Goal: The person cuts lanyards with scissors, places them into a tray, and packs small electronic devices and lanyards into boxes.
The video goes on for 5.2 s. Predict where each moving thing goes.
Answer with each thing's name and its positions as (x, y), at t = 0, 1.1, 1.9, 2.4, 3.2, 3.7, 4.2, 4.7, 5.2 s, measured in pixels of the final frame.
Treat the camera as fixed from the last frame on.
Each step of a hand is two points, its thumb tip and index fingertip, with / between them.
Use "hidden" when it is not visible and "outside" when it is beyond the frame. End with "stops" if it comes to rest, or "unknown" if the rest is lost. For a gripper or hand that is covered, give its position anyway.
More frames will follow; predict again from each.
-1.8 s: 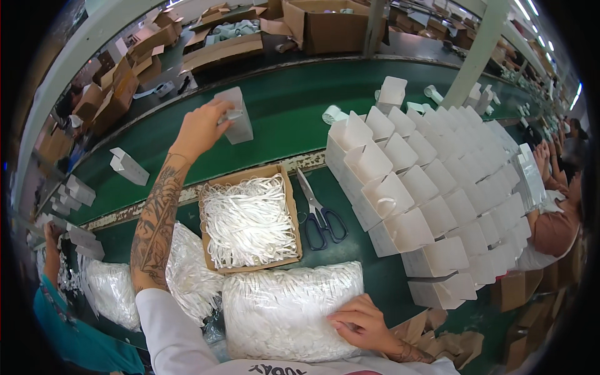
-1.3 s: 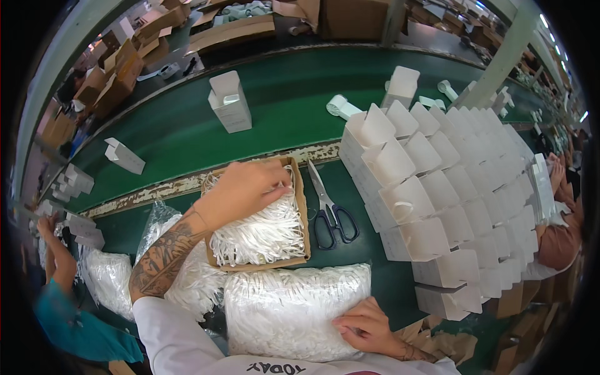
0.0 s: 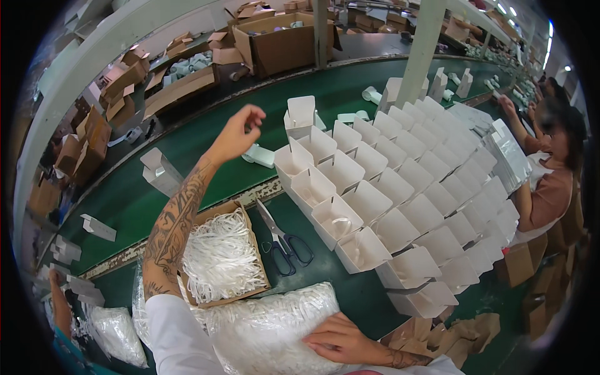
small white carton: (300, 117) (300, 117) (189, 161) (127, 202) stops
small pale green device: (260, 156) (265, 102) hidden hidden hidden hidden hidden hidden hidden
small pale green device: (319, 121) (319, 121) (319, 121) (319, 121) (319, 121) (319, 121) (319, 121) (319, 121) (222, 152)
white lanyard: hidden hidden hidden hidden hidden (193, 203) (221, 99) (296, 85) hidden
left hand: (260, 130)/(263, 114) (285, 110)/(264, 101) (201, 167)/(198, 151) (183, 174)/(184, 167) (230, 238)/(227, 235) (194, 203)/(201, 203) (218, 78)/(230, 77) (296, 79)/(296, 79) (239, 160)/(217, 144)

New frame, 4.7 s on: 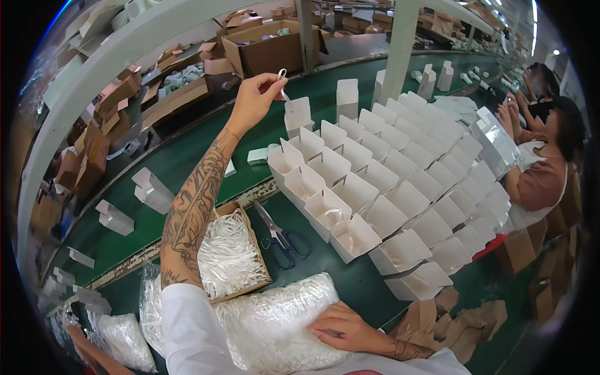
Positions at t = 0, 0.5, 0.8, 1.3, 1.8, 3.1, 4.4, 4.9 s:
small white carton: (298, 117) (298, 117) (298, 117) (298, 117) (260, 150) (146, 219) stops
small white carton: (354, 239) (354, 239) (354, 239) (354, 239) (354, 239) (354, 239) (350, 260) (253, 233)
small pale green device: (230, 169) (217, 158) (208, 162) (243, 112) (259, 135) hidden hidden hidden
small pale green device: (261, 156) (261, 156) (261, 156) (261, 156) (261, 156) (212, 184) hidden (238, 250)
left hand: (284, 84)/(284, 84) (235, 164)/(213, 150) (214, 167)/(204, 154) (270, 98)/(257, 88) (267, 108)/(252, 98) (207, 189)/(209, 172) (334, 289)/(329, 272) (259, 263)/(239, 242)

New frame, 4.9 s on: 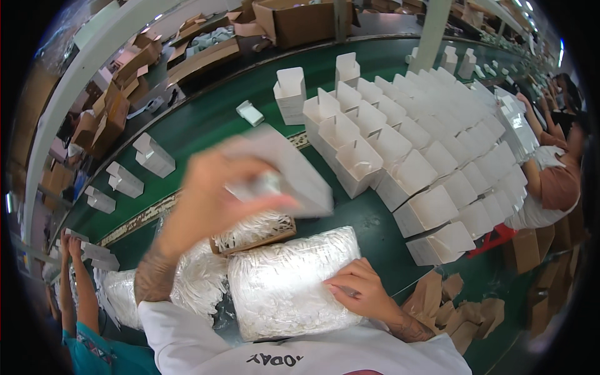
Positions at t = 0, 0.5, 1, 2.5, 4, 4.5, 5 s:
small white carton: (281, 173) (165, 138) (99, 177) stops
small pale green device: (250, 113) (250, 113) (250, 113) (245, 94) hidden hidden hidden
white lanyard: hidden (230, 158) (214, 141) hidden hidden hidden hidden
white lanyard: hidden hidden hidden hidden (213, 125) (252, 72) (251, 68)
left hand: (286, 205)/(266, 182) (176, 134)/(168, 136) (209, 151)/(205, 136) (216, 154)/(212, 153) (228, 160)/(233, 167) (254, 195)/(253, 190) (253, 193)/(252, 188)
right hand: (331, 289)/(328, 283) (269, 204)/(268, 180) (229, 116)/(236, 115) (216, 106)/(230, 87) (214, 120)/(221, 120) (255, 65)/(261, 61) (255, 60)/(262, 55)

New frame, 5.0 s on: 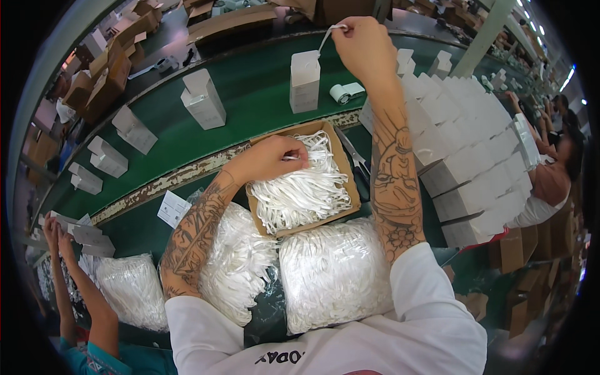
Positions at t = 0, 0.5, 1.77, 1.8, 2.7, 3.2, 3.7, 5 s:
small pale green device: (347, 92) (347, 92) (288, 48) (282, 52) hidden hidden hidden hidden
white lanyard: hidden hidden hidden hidden (284, 129) (283, 134) (295, 106) hidden
left hand: (305, 167)/(302, 163) (307, 168)/(303, 163) (307, 167)/(302, 165) (307, 167)/(302, 165) (277, 115)/(279, 110) (261, 107)/(263, 105) (293, 147)/(307, 141) (302, 161)/(302, 151)
right hand: (336, 30)/(339, 28) (320, 67)/(324, 60) (267, 50)/(271, 30) (262, 60)/(267, 38) (272, 101)/(290, 105) (283, 131)/(282, 126) (290, 64)/(278, 63) (325, 41)/(324, 39)

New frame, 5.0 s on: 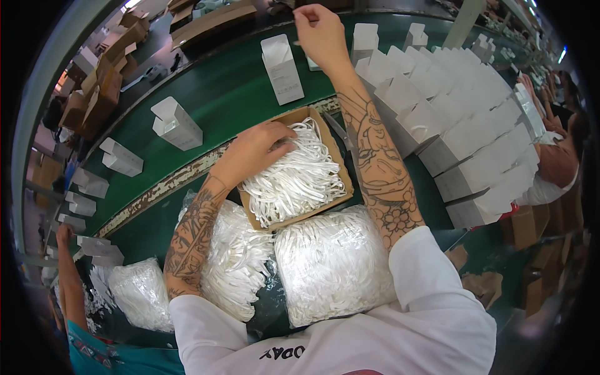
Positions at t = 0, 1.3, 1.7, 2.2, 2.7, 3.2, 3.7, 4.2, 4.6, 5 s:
small white carton: (282, 69) (263, 88) (235, 87) (230, 95) (196, 90) (201, 109) (201, 138) stops
small pale green device: (312, 63) (302, 56) (265, 61) (226, 56) (200, 75) (180, 104) hidden hidden hidden hidden
white lanyard: hidden hidden hidden hidden hidden hidden hidden (264, 142) (223, 109) (222, 77)
left hand: (291, 148)/(290, 136) (264, 91)/(231, 59) (235, 100)/(222, 84) (227, 107)/(218, 90) (200, 108)/(192, 95) (191, 118)/(182, 99) (255, 148)/(260, 136) (258, 141)/(255, 138) (207, 106)/(216, 116) (217, 81)/(205, 89)
right hand: (296, 16)/(295, 14) (294, 61)/(305, 50) (265, 54)/(273, 52) (232, 59)/(225, 46) (194, 107)/(185, 95) (192, 95)/(191, 84) outside outside (201, 96)/(217, 81) (223, 23)/(225, 18)

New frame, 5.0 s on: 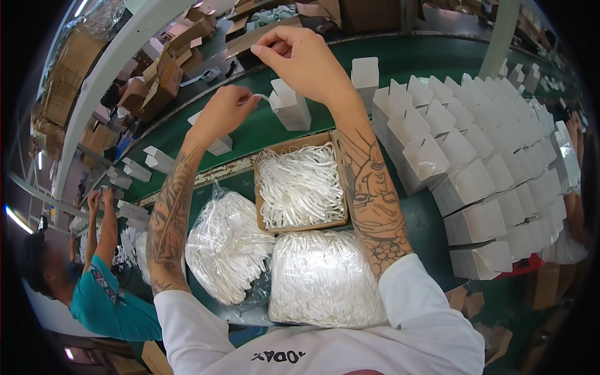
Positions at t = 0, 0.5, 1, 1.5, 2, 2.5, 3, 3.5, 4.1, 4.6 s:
small white carton: (290, 105) (290, 105) (290, 105) (290, 105) (290, 105) (290, 105) (236, 125) (253, 115) (249, 122) (236, 125)
white lanyard: (262, 97) (234, 58) hidden hidden hidden hidden hidden hidden hidden hidden
white lanyard: hidden hidden hidden (289, 162) (290, 127) (291, 89) hidden hidden hidden hidden
left hand: (258, 100)/(248, 104) (261, 82)/(253, 78) (288, 161)/(288, 154) (294, 166)/(294, 161) (280, 106)/(280, 107) (285, 79)/(283, 71) (238, 141)/(224, 123) (256, 124)/(248, 99) (239, 115)/(236, 101) (226, 122)/(224, 113)
right hand: (257, 57)/(261, 51) (245, 64)/(250, 61) (220, 65)/(226, 64) (215, 69)/(223, 66) (184, 149)/(187, 105) (187, 315)/(176, 291) (191, 329)/(182, 321) (181, 313)/(173, 302) (192, 316)/(183, 306) (199, 320)/(193, 309)

